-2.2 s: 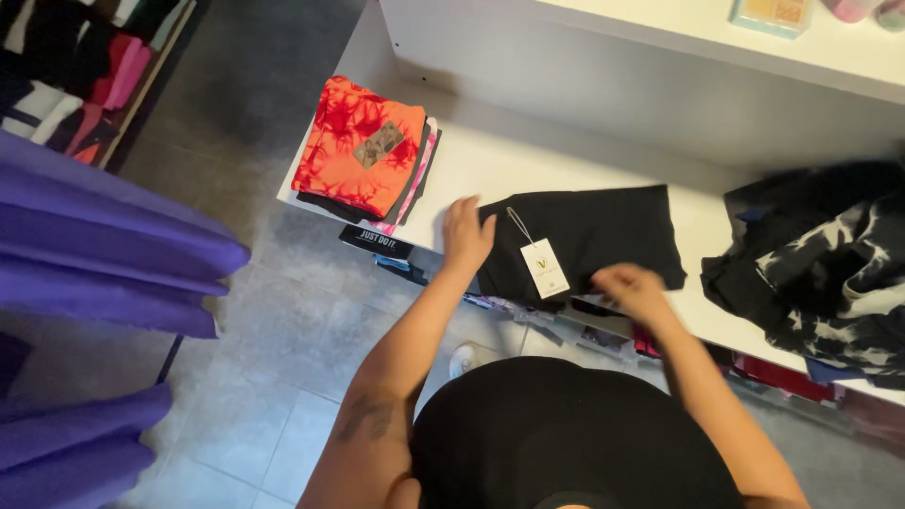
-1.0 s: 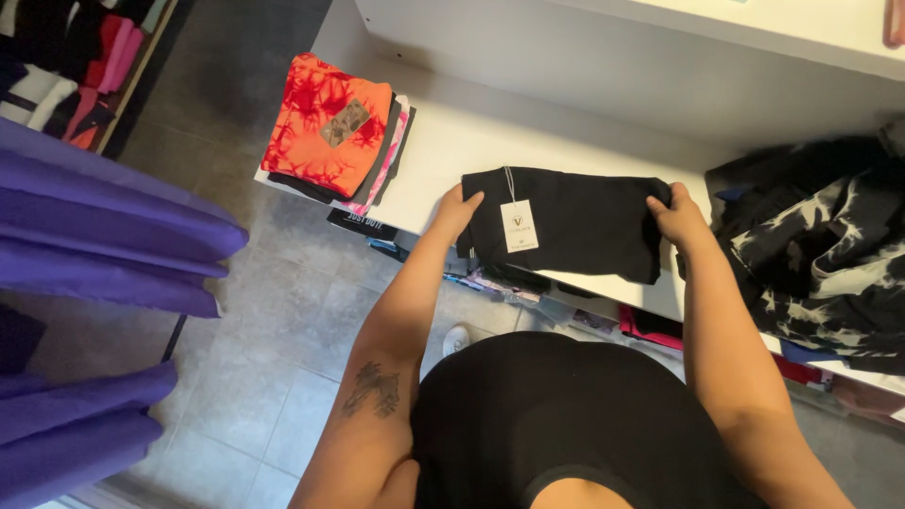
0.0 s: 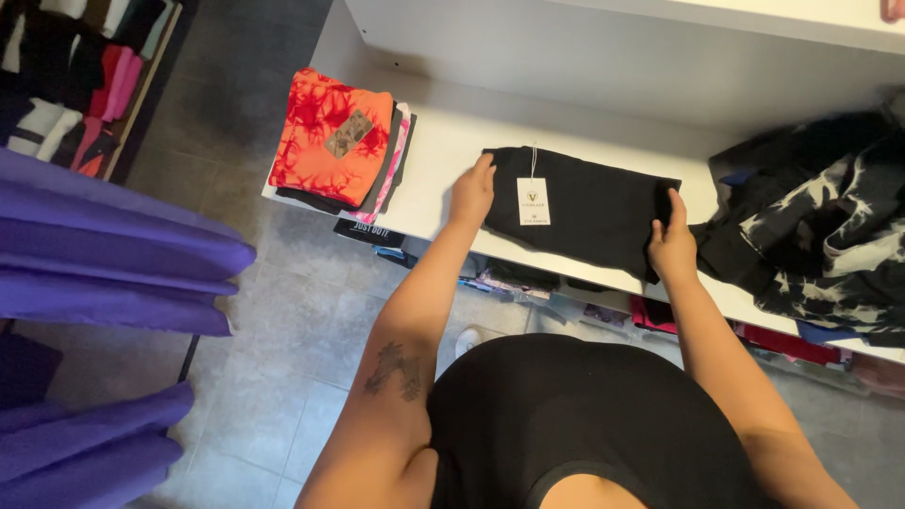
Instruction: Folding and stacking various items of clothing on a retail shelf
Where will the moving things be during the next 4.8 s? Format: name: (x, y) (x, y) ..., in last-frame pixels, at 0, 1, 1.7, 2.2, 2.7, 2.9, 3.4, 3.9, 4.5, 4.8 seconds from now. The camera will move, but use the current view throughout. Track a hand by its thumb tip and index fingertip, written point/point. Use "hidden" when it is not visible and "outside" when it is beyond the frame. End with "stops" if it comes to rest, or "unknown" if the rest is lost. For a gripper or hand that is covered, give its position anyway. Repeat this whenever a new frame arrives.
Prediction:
black shorts with white logo and tag: (580, 209) (581, 219) (583, 210) (589, 220) (593, 205) (611, 169) (571, 230) (572, 228) (576, 224) (582, 211)
left hand: (492, 168)/(490, 158) (497, 197)/(481, 191) (566, 224)/(562, 190) (516, 177)/(484, 157) (509, 171)/(509, 139) (490, 155)/(498, 141) (478, 214)/(477, 214) (483, 196)/(476, 195) (517, 180)/(488, 155) (534, 130)/(538, 135)
right hand: (657, 222)/(673, 191) (666, 241)/(687, 217) (582, 235)/(594, 203) (665, 215)/(703, 200) (678, 208)/(711, 196) (709, 210)/(728, 186) (645, 277)/(646, 262) (571, 289)/(589, 245) (612, 242)/(610, 227) (651, 183)/(653, 171)

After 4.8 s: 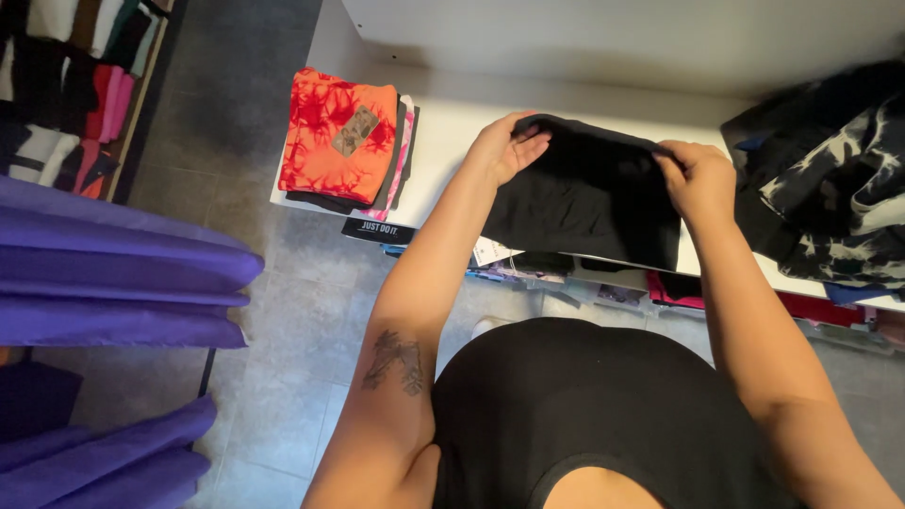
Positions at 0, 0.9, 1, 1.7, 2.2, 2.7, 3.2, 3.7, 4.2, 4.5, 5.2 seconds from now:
black shorts with white logo and tag: (587, 191) (576, 206) (576, 206) (576, 207) (518, 188) (522, 193) (509, 183) (524, 179) (491, 235) (392, 212) (315, 139)
left hand: (532, 112)/(536, 117) (566, 212)/(562, 178) (547, 210)/(546, 176) (489, 168)/(526, 173) (458, 163)/(514, 165) (507, 184)/(510, 169) (581, 199)/(540, 170) (497, 171)/(498, 164) (434, 242)/(448, 231) (346, 228)/(327, 189) (304, 114)/(284, 75)
right hand: (655, 156)/(657, 143) (600, 212)/(612, 181) (616, 204)/(631, 173) (653, 204)/(660, 197) (545, 179)/(550, 165) (559, 214)/(576, 201) (602, 180)/(555, 193) (564, 178)/(546, 179) (525, 208)/(511, 218) (421, 183)/(419, 193) (416, 185)/(414, 192)

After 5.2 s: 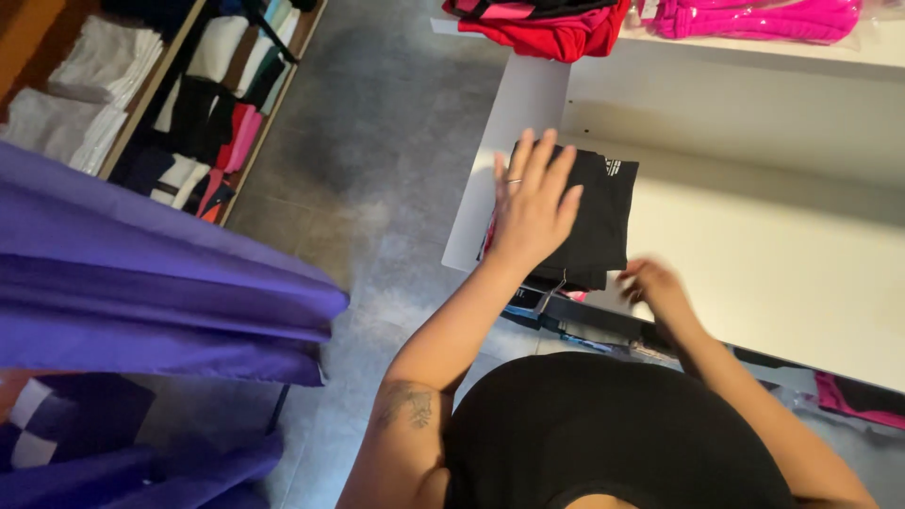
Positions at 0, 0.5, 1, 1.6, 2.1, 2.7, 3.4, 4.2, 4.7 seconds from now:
left hand: (577, 189)/(571, 149) (602, 217)/(597, 166) (602, 214)/(598, 161) (584, 212)/(597, 166) (546, 181)/(562, 154) (574, 209)/(564, 166) (737, 315)/(741, 320) outside outside
right hand: (631, 262)/(623, 268) (533, 340)/(540, 333) (577, 268)/(558, 241) (566, 230)/(566, 216) (589, 207)/(607, 178) (572, 218)/(574, 179) outside outside outside

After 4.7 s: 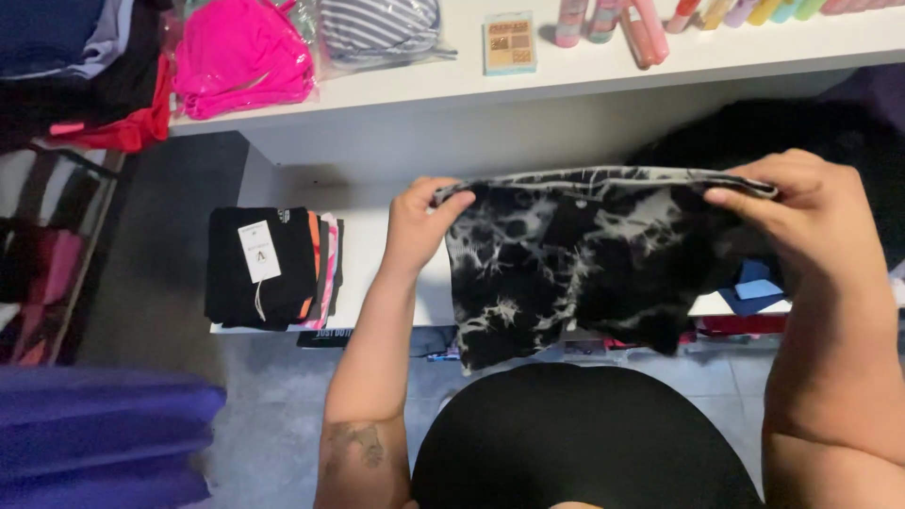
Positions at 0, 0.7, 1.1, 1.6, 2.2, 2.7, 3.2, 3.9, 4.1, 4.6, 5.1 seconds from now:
black and white tie-dye shorts: (587, 257) (526, 260) (532, 259) (508, 261) (483, 253) (473, 254) (481, 263) (507, 270) (510, 272) (510, 271) (502, 268)
left hand: (470, 197)/(466, 190) (459, 325)/(463, 320) (482, 332)/(483, 307) (478, 226)/(511, 246) (449, 182)/(463, 211) (445, 210)/(433, 208) (423, 249)/(395, 229) (457, 279)/(441, 262) (497, 277)/(495, 245) (541, 288)/(544, 254) (466, 271)/(465, 252)
right hand: (712, 201)/(723, 183) (596, 342)/(593, 330) (592, 333)/(599, 331) (539, 284)/(539, 258) (466, 331)/(457, 309) (486, 348)/(498, 357) (522, 305)/(528, 307) (582, 274)/(598, 264) (577, 274)/(591, 266) (580, 275)/(593, 269) (574, 264)/(588, 259)

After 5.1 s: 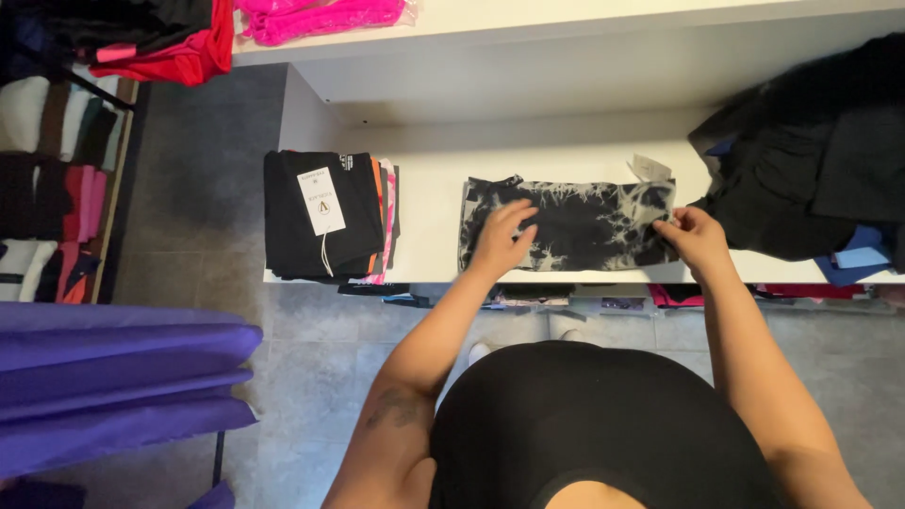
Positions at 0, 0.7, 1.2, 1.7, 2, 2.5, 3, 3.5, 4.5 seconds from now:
black and white tie-dye shorts: (568, 225) (527, 219) (518, 212) (513, 212) (513, 212) (513, 212) (514, 216) (469, 244) (317, 211)
left hand: (537, 228)/(537, 208) (522, 214)/(503, 207) (488, 200)/(480, 205) (516, 228)/(500, 196) (490, 180)/(466, 175) (511, 182)/(510, 179) (511, 200)/(477, 203) (458, 205)/(426, 193) (297, 172)/(293, 146)
right hand: (653, 223)/(667, 218) (540, 261)/(539, 236) (525, 270)/(526, 235) (521, 226)/(526, 191) (517, 227)/(525, 190) (520, 226)/(529, 190) (533, 227)/(564, 178) (511, 217)/(518, 194) (314, 188)/(318, 150)

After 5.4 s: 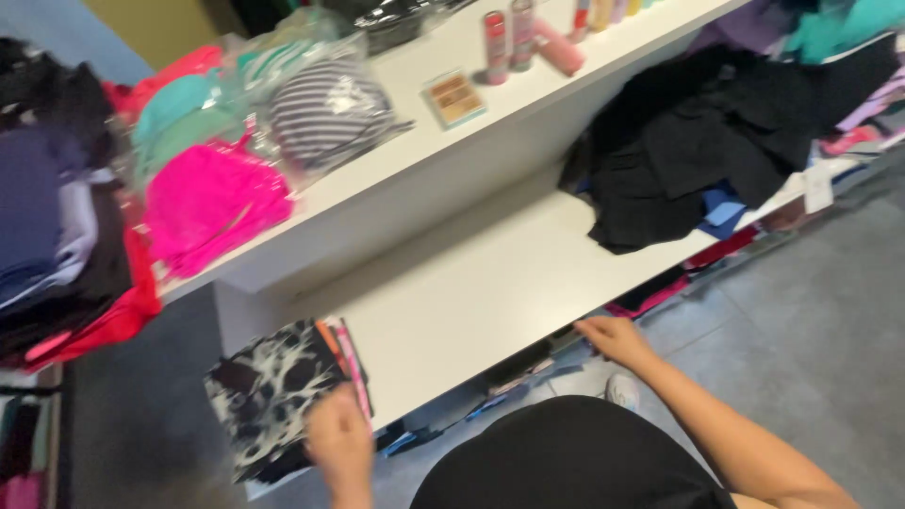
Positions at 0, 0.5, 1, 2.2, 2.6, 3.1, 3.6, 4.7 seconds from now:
black ruched shorts: (724, 127) (724, 127) (719, 103) (735, 169) (685, 231) (565, 296) (518, 279) (511, 286)
left hand: (341, 399)/(349, 386) (610, 310)/(605, 306) (634, 325)/(628, 323) (680, 330)/(630, 286) (515, 319)/(522, 291) (392, 301)/(395, 281) (420, 390)/(431, 359) (460, 310)/(461, 291)
right hand: (578, 326)/(577, 338) (701, 207)/(699, 162) (752, 105)/(743, 98) (819, 106)/(757, 100) (779, 145)/(784, 80) (703, 197)/(672, 167) (653, 291)/(658, 237) (603, 284)/(601, 273)

